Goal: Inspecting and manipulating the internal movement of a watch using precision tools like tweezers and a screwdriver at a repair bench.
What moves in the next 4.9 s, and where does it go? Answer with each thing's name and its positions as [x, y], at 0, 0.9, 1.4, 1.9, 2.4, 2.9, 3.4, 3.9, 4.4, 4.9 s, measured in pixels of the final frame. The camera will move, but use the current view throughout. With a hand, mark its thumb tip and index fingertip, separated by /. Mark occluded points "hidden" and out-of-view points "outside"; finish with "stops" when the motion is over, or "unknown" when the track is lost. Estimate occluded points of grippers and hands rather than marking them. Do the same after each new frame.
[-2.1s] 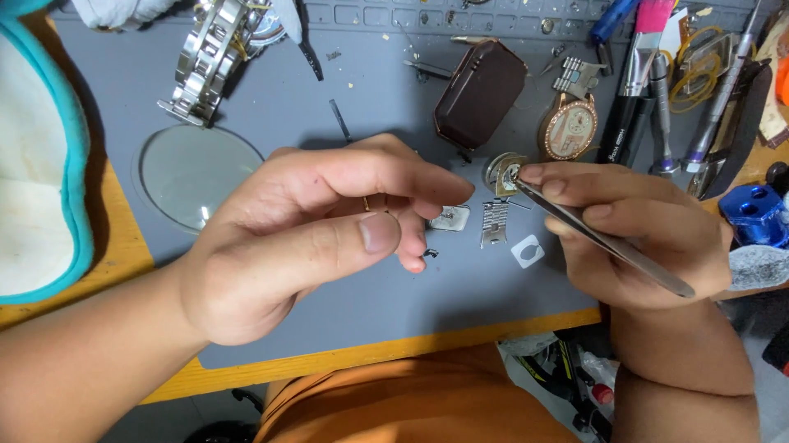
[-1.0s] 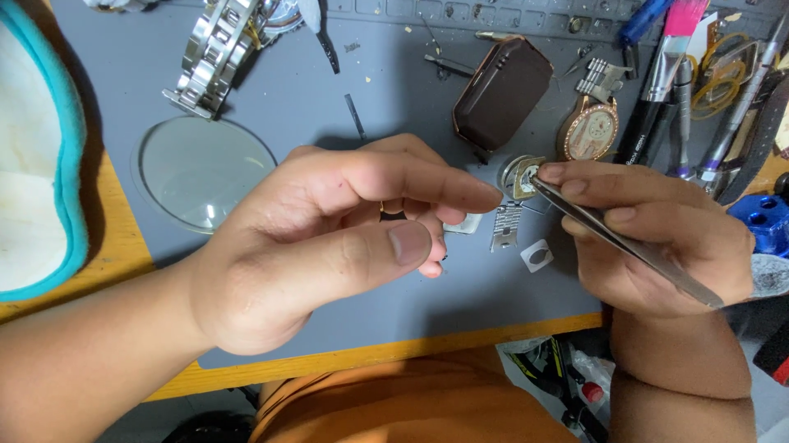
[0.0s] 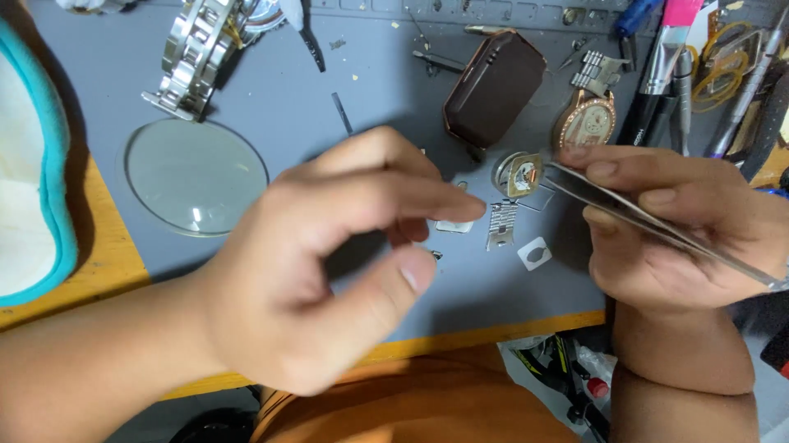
metal tweezers: [660, 226] [654, 220] [651, 221] [656, 221] [650, 221] [653, 221] [651, 213] stops
small gold watch movement: [524, 175] [542, 180] [540, 179] [538, 178] [535, 177] stops
left hand: [423, 265]/[477, 215] [498, 286]/[527, 204] [492, 279]/[524, 202] [486, 274]/[521, 200] [479, 269]/[523, 198] [481, 269]/[518, 199] [478, 271]/[513, 199] stops
right hand: [596, 209]/[661, 199] [589, 226]/[636, 202] [586, 223]/[626, 201] [594, 222]/[644, 199] [589, 222]/[638, 199] [592, 217]/[644, 196] [598, 210]/[644, 191] [590, 212]/[640, 195] [590, 211]/[636, 194] [604, 207]/[653, 196]

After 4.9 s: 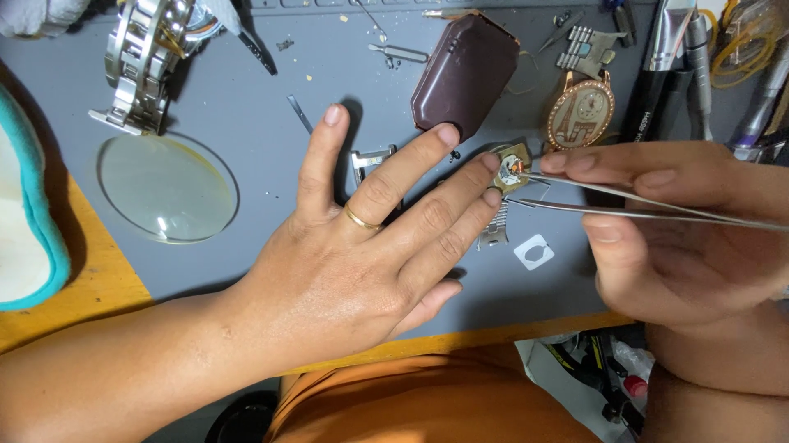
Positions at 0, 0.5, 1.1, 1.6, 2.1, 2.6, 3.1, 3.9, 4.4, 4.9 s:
metal tweezers: [656, 209] [652, 214] [647, 213] [646, 215] [642, 215] [642, 214] [641, 214] [639, 214] [642, 211] outside
left hand: [457, 275]/[492, 196] [458, 273]/[489, 195] [456, 270]/[491, 193] [454, 270]/[490, 194] [454, 270]/[490, 193] [453, 270]/[490, 191] [453, 268]/[491, 191] [453, 268]/[489, 191] [452, 270]/[491, 192] [297, 254]/[373, 218]
right hand: [601, 202]/[656, 188] [592, 201]/[640, 187] [589, 204]/[631, 190] [590, 204]/[637, 191] [582, 204]/[629, 192] [584, 202]/[631, 190] [583, 203]/[627, 194] [585, 200]/[635, 189] [591, 202]/[642, 189] [743, 260]/[750, 205]

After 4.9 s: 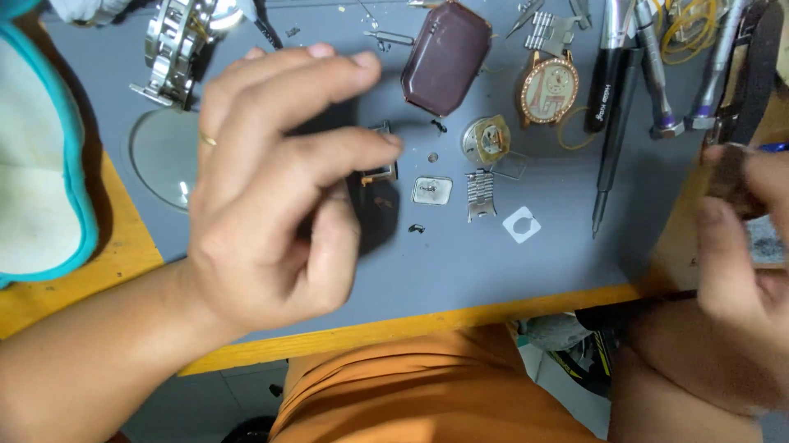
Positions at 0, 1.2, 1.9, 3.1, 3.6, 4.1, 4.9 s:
small gold watch movement: [491, 138] [491, 138] [491, 138] [506, 139] [508, 136] [504, 137] [502, 131]
left hand: [325, 171]/[385, 149] [340, 220]/[369, 203] [427, 238]/[434, 189] [518, 125]/[493, 100] [519, 135]/[499, 99] [512, 134]/[490, 106] [491, 118]/[507, 91]
right hand: [712, 208]/[713, 160] [560, 199]/[568, 184] [567, 138]/[573, 127] [540, 133]/[528, 129] [531, 143]/[542, 121] [519, 142]/[535, 122] [538, 140]/[542, 131]

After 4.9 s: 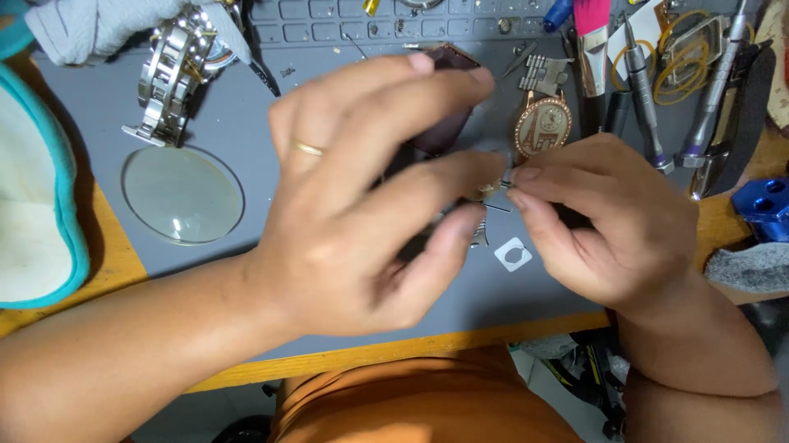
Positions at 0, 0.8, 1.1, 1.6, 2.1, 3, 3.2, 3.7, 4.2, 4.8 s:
maroon octagonal case: [441, 98] [441, 98] [441, 98] [450, 98] [470, 59] stops
tiny winding stem with crown: [507, 185] hidden hidden hidden hidden hidden hidden [446, 199] [409, 183] [466, 283]
left hand: [459, 199]/[479, 161] [379, 169]/[391, 142] [415, 184]/[409, 168] [415, 162]/[401, 162] [439, 154]/[431, 132] [404, 133]/[397, 178] [398, 138]/[394, 180] [418, 177]/[406, 185] [389, 170]/[375, 170] [456, 279]/[442, 266]
right hand: [517, 186]/[520, 180] [604, 154]/[589, 158] [585, 171]/[568, 172] [569, 202]/[549, 199] [563, 211]/[541, 205] [538, 210]/[537, 185] [534, 212]/[537, 179] [535, 228]/[573, 204] [476, 210]/[474, 187] [493, 254]/[492, 236]

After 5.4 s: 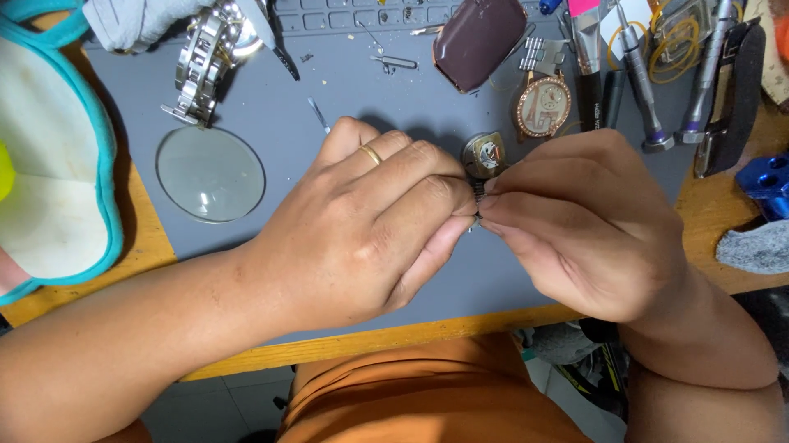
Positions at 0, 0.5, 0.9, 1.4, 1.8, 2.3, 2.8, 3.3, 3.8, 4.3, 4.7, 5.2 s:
small gold watch movement: [488, 154] [488, 154] [488, 154] [488, 154] [488, 154] [488, 154] [487, 155] [489, 168] [485, 168] [480, 172] [484, 174] [484, 177]
tiny winding stem with crown: [477, 217] [479, 216] [484, 219] [490, 231] [496, 220] [495, 205] [515, 161] [511, 160] [503, 163] [493, 165] [499, 167] [511, 162]
left hand: [466, 204]/[451, 207] [474, 200]/[462, 200] [474, 232]/[474, 206] [478, 228]/[492, 222] [480, 216]/[488, 204] [487, 203]/[480, 191] [476, 179]/[462, 168] [476, 211]/[487, 167] [470, 187]/[476, 153] [475, 167]/[474, 133] [476, 158]/[479, 140] [487, 159]/[477, 138]
right hand: [494, 211]/[489, 202] [502, 211]/[489, 206] [507, 232]/[500, 212] [507, 238]/[501, 224] [505, 221]/[509, 202] [502, 209]/[524, 196] [524, 170]/[551, 145] [522, 169]/[530, 148] [512, 172]/[516, 152] [499, 170]/[514, 149] [507, 175]/[517, 154] [520, 170]/[534, 150]

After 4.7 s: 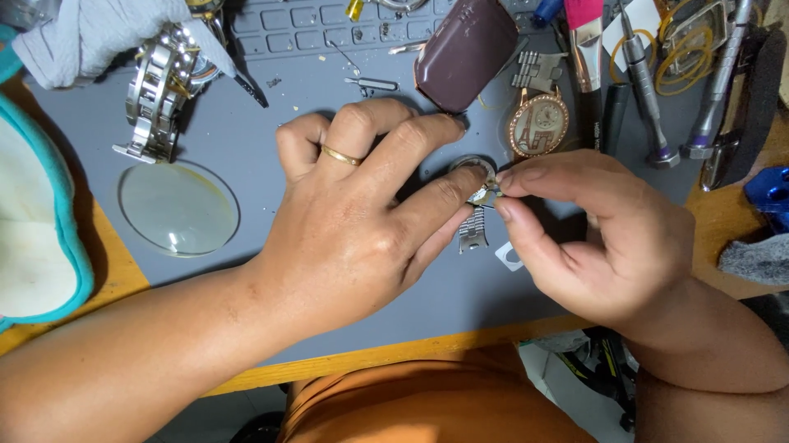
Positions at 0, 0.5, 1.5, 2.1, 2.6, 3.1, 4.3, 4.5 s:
small gold watch movement: [481, 193] [485, 198] [459, 188] [450, 183] [491, 199] [491, 178] [453, 186] [448, 189]
tiny winding stem with crown: [496, 193] [508, 189] [530, 180] [531, 173] [556, 161] [535, 177] [473, 188] [471, 189]
left hand: [470, 192]/[473, 172] [482, 195]/[470, 172] [444, 180]/[435, 193] [427, 180]/[423, 164] [482, 219]/[485, 193] [465, 187]/[484, 175] [463, 262]/[437, 203] [441, 194]/[438, 171]
right hand: [505, 202]/[516, 180] [519, 197]/[534, 178] [533, 188]/[563, 161] [535, 184]/[567, 156] [556, 168]/[601, 153] [538, 181]/[577, 158] [478, 181]/[506, 170] [480, 182]/[506, 172]

